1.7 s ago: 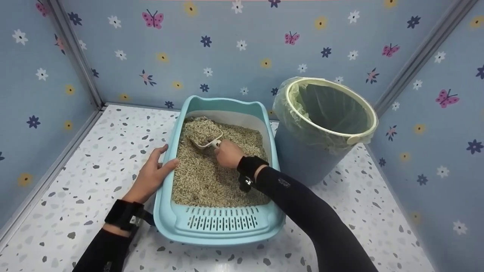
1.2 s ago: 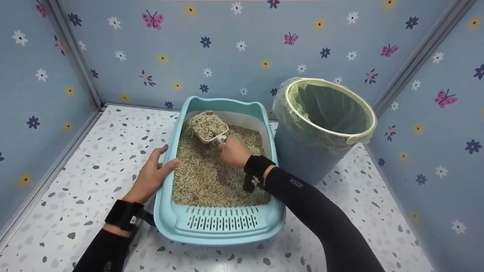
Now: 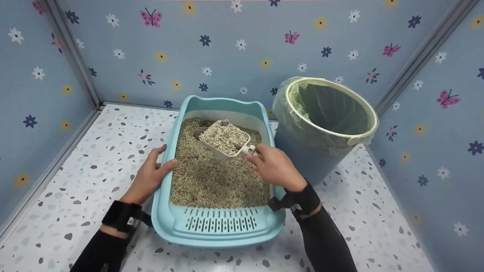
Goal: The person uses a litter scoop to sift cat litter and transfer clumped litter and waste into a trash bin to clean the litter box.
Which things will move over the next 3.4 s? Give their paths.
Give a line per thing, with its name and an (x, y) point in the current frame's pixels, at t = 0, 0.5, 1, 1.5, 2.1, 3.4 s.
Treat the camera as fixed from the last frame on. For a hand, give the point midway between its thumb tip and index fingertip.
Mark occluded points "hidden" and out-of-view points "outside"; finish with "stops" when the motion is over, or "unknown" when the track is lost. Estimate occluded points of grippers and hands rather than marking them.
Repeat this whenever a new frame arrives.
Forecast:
white slotted litter scoop: (226, 141) (232, 144) (242, 147) (237, 150) (244, 149) (231, 154)
right hand: (245, 155) (253, 158) (262, 159) (261, 162) (264, 160) (259, 165)

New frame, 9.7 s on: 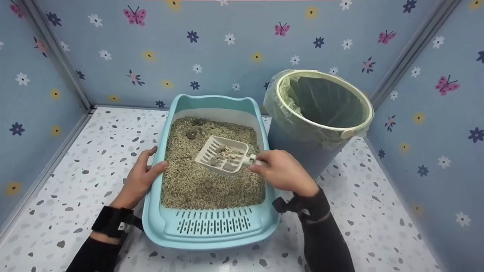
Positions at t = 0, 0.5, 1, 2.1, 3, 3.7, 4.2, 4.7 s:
white slotted litter scoop: (225, 156) (237, 161) (227, 155) (237, 148) (261, 117) (320, 84) (326, 86) (325, 88)
right hand: (254, 167) (256, 167) (256, 167) (258, 161) (292, 135) (338, 105) (345, 105) (348, 104)

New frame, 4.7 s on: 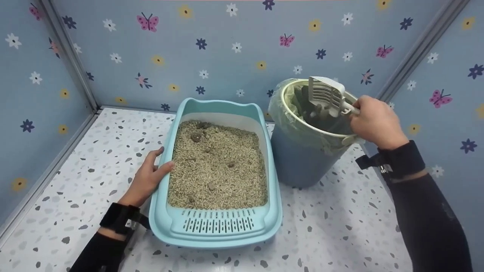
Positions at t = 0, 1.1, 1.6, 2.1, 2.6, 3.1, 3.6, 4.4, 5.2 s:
white slotted litter scoop: (327, 97) (278, 97) (220, 126) (203, 125) (210, 129) (223, 142) (222, 130) (220, 135) (232, 133)
right hand: (350, 112) (300, 117) (240, 130) (215, 121) (223, 127) (238, 144) (236, 134) (234, 139) (246, 138)

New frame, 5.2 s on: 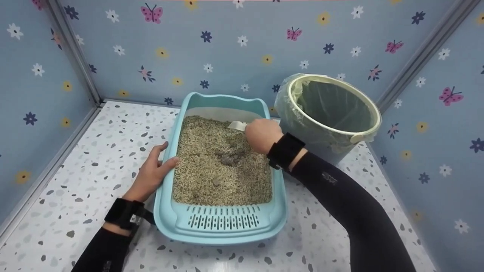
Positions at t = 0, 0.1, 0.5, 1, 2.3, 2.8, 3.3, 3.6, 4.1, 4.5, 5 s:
white slotted litter scoop: (237, 128) (237, 130) (236, 137) (243, 135) hidden hidden (212, 146) (210, 141) (208, 135) (206, 127) (211, 122)
right hand: (251, 134) (250, 135) (249, 145) (256, 138) unknown

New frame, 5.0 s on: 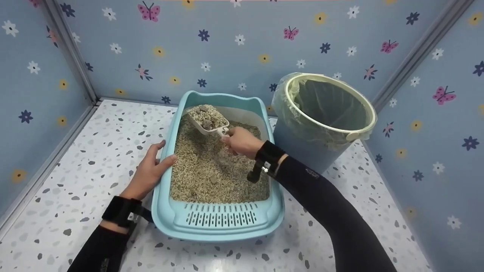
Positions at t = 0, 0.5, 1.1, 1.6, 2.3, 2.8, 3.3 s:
white slotted litter scoop: (209, 120) (221, 111) (231, 128) (236, 135) (235, 137) (239, 135) hidden
right hand: (216, 137) (235, 131) (249, 148) (254, 153) (254, 153) (259, 152) unknown

